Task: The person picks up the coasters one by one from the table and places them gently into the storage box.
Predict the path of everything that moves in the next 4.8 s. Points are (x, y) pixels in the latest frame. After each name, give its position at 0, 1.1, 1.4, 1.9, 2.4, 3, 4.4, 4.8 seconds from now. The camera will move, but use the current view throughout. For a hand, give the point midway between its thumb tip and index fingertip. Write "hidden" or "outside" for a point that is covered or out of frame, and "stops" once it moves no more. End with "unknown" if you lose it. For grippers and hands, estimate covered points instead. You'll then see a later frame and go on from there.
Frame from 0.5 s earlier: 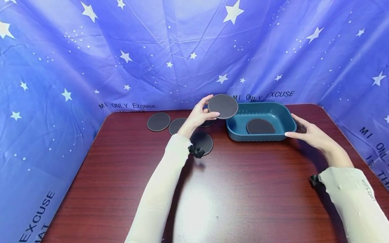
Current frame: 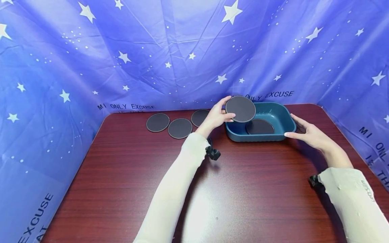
round black coaster: (241, 109) (257, 123) (258, 125) (259, 125) stops
left hand: (236, 105) (255, 118) (256, 120) (257, 119) (257, 120) (255, 105) (199, 99) (178, 99)

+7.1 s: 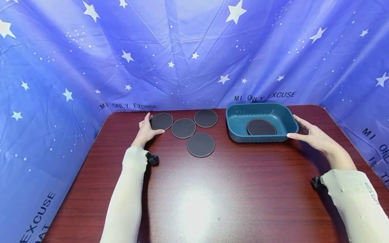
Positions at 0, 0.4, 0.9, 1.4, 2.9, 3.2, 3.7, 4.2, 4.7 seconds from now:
round black coaster: (162, 122) (162, 122) (159, 121) (159, 121) (174, 115) (181, 114) (194, 113) (206, 113) (221, 113)
left hand: (158, 121) (160, 121) (155, 121) (153, 121) (167, 114) (174, 113) (186, 111) (198, 111) (213, 110)

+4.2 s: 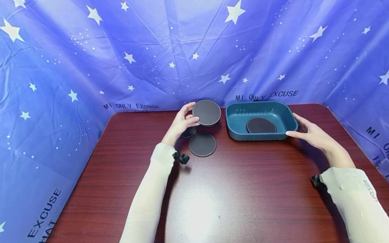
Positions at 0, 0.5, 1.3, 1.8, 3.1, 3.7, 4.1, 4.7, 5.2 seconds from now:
round black coaster: (207, 113) (222, 112) (245, 116) (251, 120) (260, 127) stops
left hand: (199, 110) (214, 110) (240, 111) (247, 115) (259, 117) (266, 119) (263, 119) (241, 113) (208, 112)

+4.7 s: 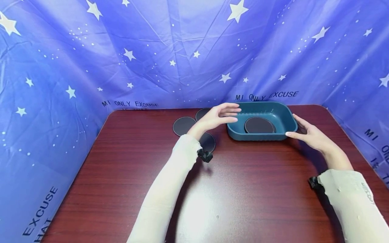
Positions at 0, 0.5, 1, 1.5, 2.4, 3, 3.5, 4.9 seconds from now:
left hand: (241, 112) (208, 111) (185, 113) (179, 117) (185, 126) (184, 124) (180, 121) (176, 116)

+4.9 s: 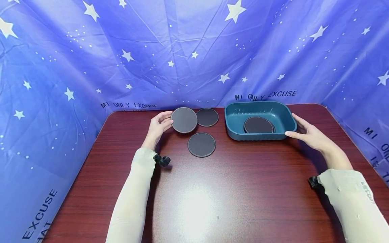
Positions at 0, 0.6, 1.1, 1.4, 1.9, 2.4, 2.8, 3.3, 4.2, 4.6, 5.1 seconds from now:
round black coaster: (184, 120) (193, 117) (203, 116) (210, 114) (225, 113) (239, 115) (247, 118) (252, 121) (255, 124) stops
left hand: (175, 117) (183, 113) (193, 111) (201, 109) (216, 108) (231, 109) (241, 111) (248, 113) (251, 116) (251, 113) (251, 111)

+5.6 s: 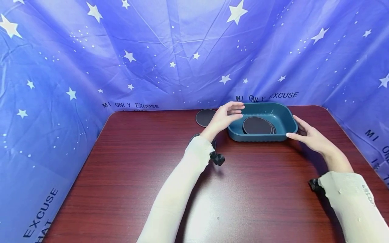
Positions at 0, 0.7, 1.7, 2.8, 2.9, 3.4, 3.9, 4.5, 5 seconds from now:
round black coaster: (202, 145) (202, 145) (202, 145) (205, 147) (205, 147) (206, 148) (209, 146) (210, 146) (212, 146)
left hand: (246, 109) (220, 116) (203, 130) (203, 145) (203, 146) (206, 147) (207, 143) (204, 141) (206, 140)

